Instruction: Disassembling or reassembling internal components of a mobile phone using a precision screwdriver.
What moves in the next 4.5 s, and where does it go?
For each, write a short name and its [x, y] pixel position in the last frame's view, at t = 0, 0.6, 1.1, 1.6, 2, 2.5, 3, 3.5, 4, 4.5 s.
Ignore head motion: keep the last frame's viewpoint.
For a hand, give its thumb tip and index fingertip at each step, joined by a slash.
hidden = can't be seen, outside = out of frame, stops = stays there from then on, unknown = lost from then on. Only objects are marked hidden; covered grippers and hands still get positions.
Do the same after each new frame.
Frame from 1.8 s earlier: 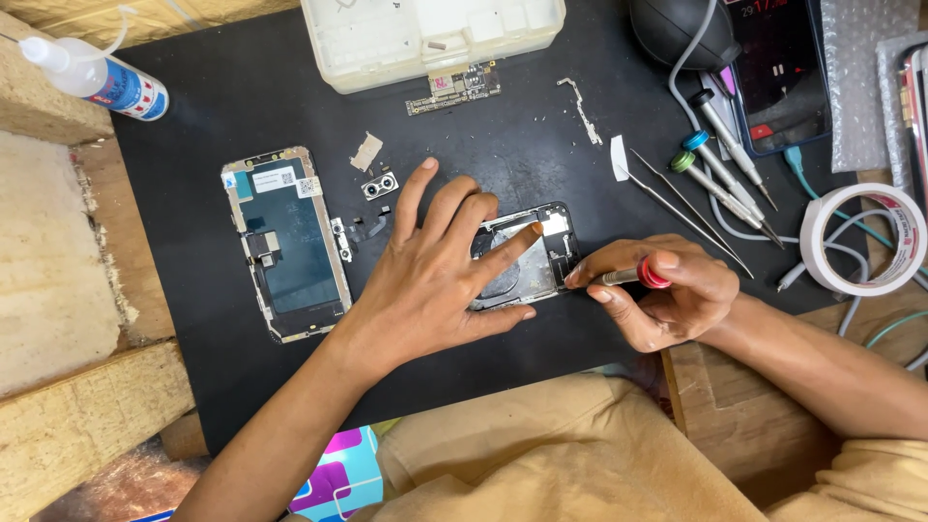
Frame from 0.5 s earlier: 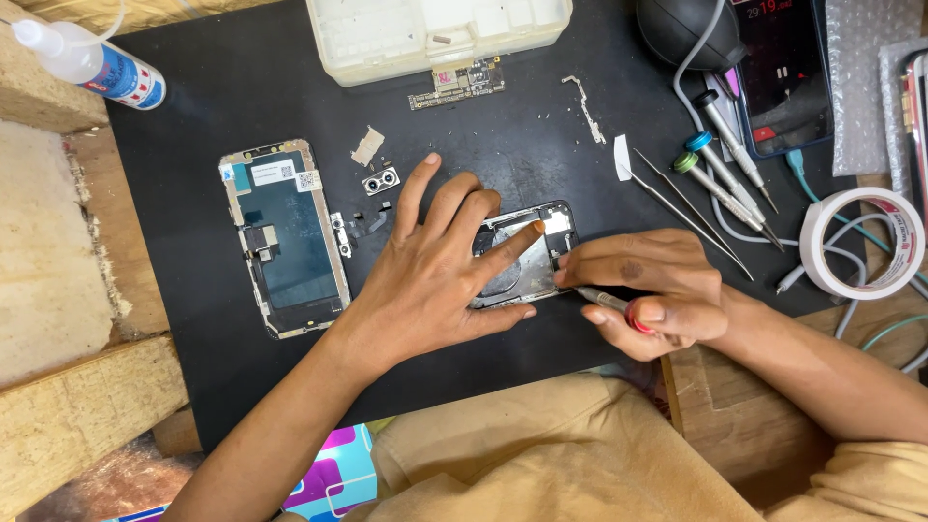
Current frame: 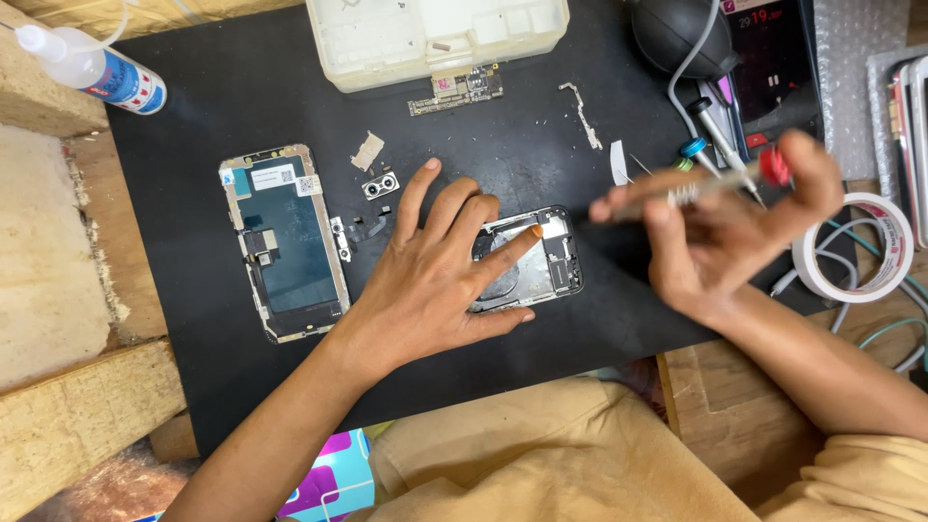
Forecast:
red-capped precision screwdriver: [693, 191] [671, 144] [680, 147] [688, 135] [690, 137] [696, 159] [626, 284] [619, 289] [590, 341] [591, 345]
right hand: [660, 188]/[779, 139] [636, 140]/[713, 117] [645, 136]/[729, 109] [648, 130]/[734, 93] [649, 128]/[736, 95] [654, 145]/[749, 112] [591, 293]/[656, 249] [588, 294]/[658, 258] [573, 316]/[620, 341] [579, 325]/[623, 337]

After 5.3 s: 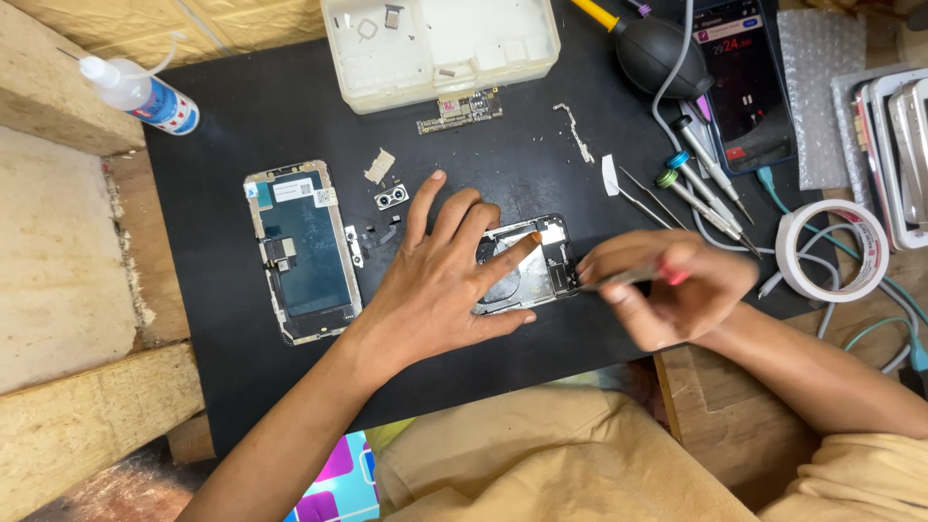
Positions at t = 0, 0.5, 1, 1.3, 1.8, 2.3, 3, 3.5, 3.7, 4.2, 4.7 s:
red-capped precision screwdriver: [632, 276] [687, 196] [673, 206] stops
green-capped precision screwdriver: [705, 210] [702, 207] [699, 204] [750, 152] [712, 108] [651, 124] [642, 143] [634, 148] [632, 152] [643, 142] [641, 140]
right hand: [609, 285]/[666, 248] [684, 200]/[664, 160] [695, 204]/[700, 200] [744, 159]/[755, 138] [670, 119]/[799, 47] [618, 143]/[691, 82] [610, 165]/[675, 99] [604, 171]/[664, 106] [600, 173]/[664, 110] [615, 159]/[686, 92] [611, 156]/[688, 86]

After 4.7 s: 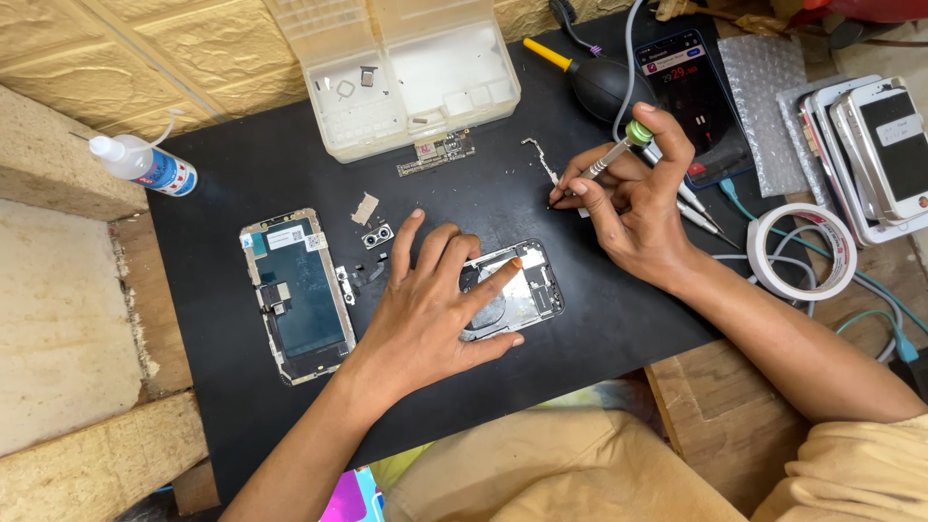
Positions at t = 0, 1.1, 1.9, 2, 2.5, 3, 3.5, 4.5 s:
green-capped precision screwdriver: [597, 167] [593, 254] [579, 257] [576, 257] [559, 279] [556, 279] [559, 284] [657, 211]
right hand: [576, 182]/[632, 117] [569, 269]/[633, 219] [561, 274]/[610, 228] [559, 277]/[605, 229] [548, 294]/[577, 262] [556, 287]/[574, 262] [550, 290]/[573, 268] [660, 226]/[652, 197]

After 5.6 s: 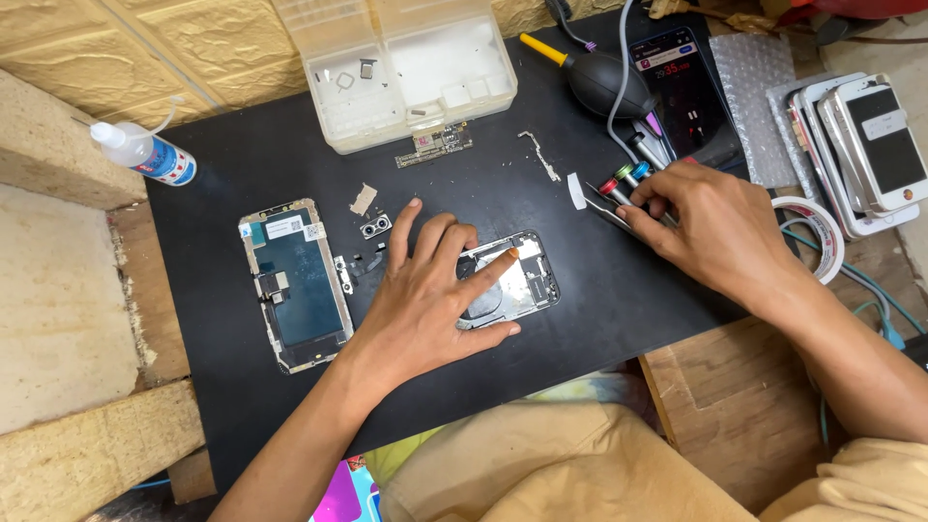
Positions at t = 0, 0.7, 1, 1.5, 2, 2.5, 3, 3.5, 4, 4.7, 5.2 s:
red-capped precision screwdriver: [635, 210] [613, 157] [578, 153] [584, 126] [629, 156] [628, 164] stops
green-capped precision screwdriver: [652, 202] [652, 202] [652, 202] [652, 202] [652, 202] [652, 202] [652, 202] [652, 202] [652, 202] [639, 201] [657, 147]
right hand: [627, 210]/[640, 207] [609, 188]/[637, 130] [580, 196]/[618, 126] [606, 181]/[617, 91] [647, 196]/[645, 172] [652, 209]/[651, 188] [648, 210]/[652, 190] [652, 208]/[661, 191] [658, 205]/[661, 188] [651, 208]/[656, 201] [656, 156]/[676, 153]

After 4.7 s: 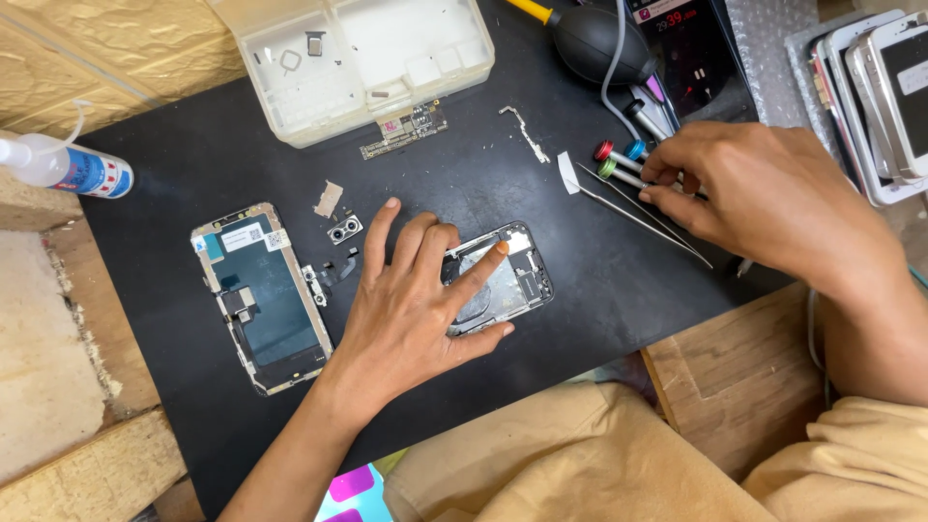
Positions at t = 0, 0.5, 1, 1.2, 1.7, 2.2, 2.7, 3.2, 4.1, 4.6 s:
green-capped precision screwdriver: [639, 184] [661, 128] [544, 88] [531, 92] [528, 94] [534, 94] [528, 109] [519, 111] [535, 189] [529, 192]
right hand: [653, 192]/[659, 182] [660, 140]/[683, 134] [516, 114]/[582, 16] [509, 119]/[562, 25] [509, 122]/[564, 29] [510, 118]/[567, 23] [505, 132]/[555, 29] [496, 137]/[542, 32] [519, 215]/[557, 142] [515, 219]/[546, 149]

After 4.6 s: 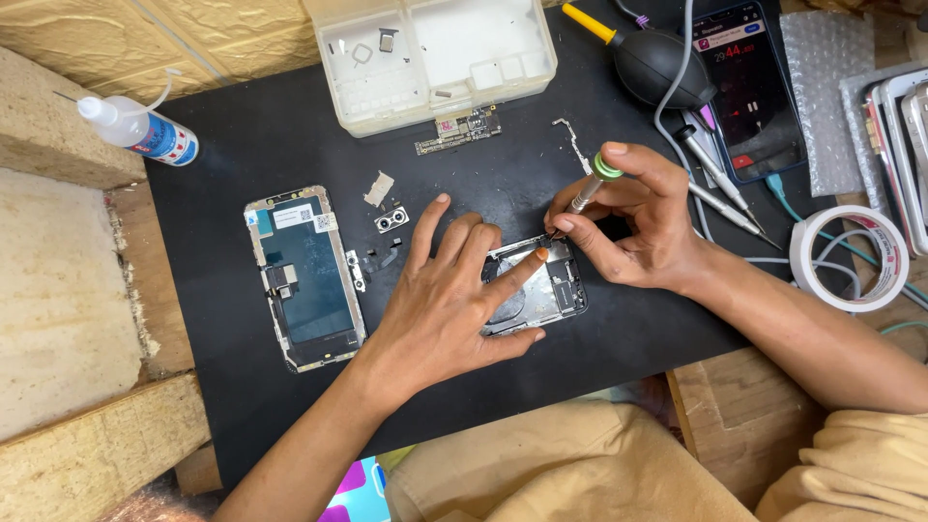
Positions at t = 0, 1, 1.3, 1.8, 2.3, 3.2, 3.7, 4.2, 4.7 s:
green-capped precision screwdriver: [583, 199] [587, 229] [595, 232] [586, 230] [586, 237] [602, 256] [751, 204] [746, 230] [737, 226]
left hand: [541, 327]/[546, 248] [543, 328]/[549, 248] [544, 328]/[546, 252] [540, 327]/[547, 247] [541, 326]/[547, 249] [543, 331]/[545, 257] [542, 338]/[554, 259] [546, 351]/[528, 262] [544, 337]/[525, 266]
right hand: [563, 224]/[610, 158] [559, 243]/[593, 205] [565, 245]/[594, 213] [571, 235]/[602, 203] [558, 239]/[596, 208] [562, 235]/[600, 211] [638, 170]/[740, 72] [714, 224]/[705, 184] [693, 238]/[707, 226]

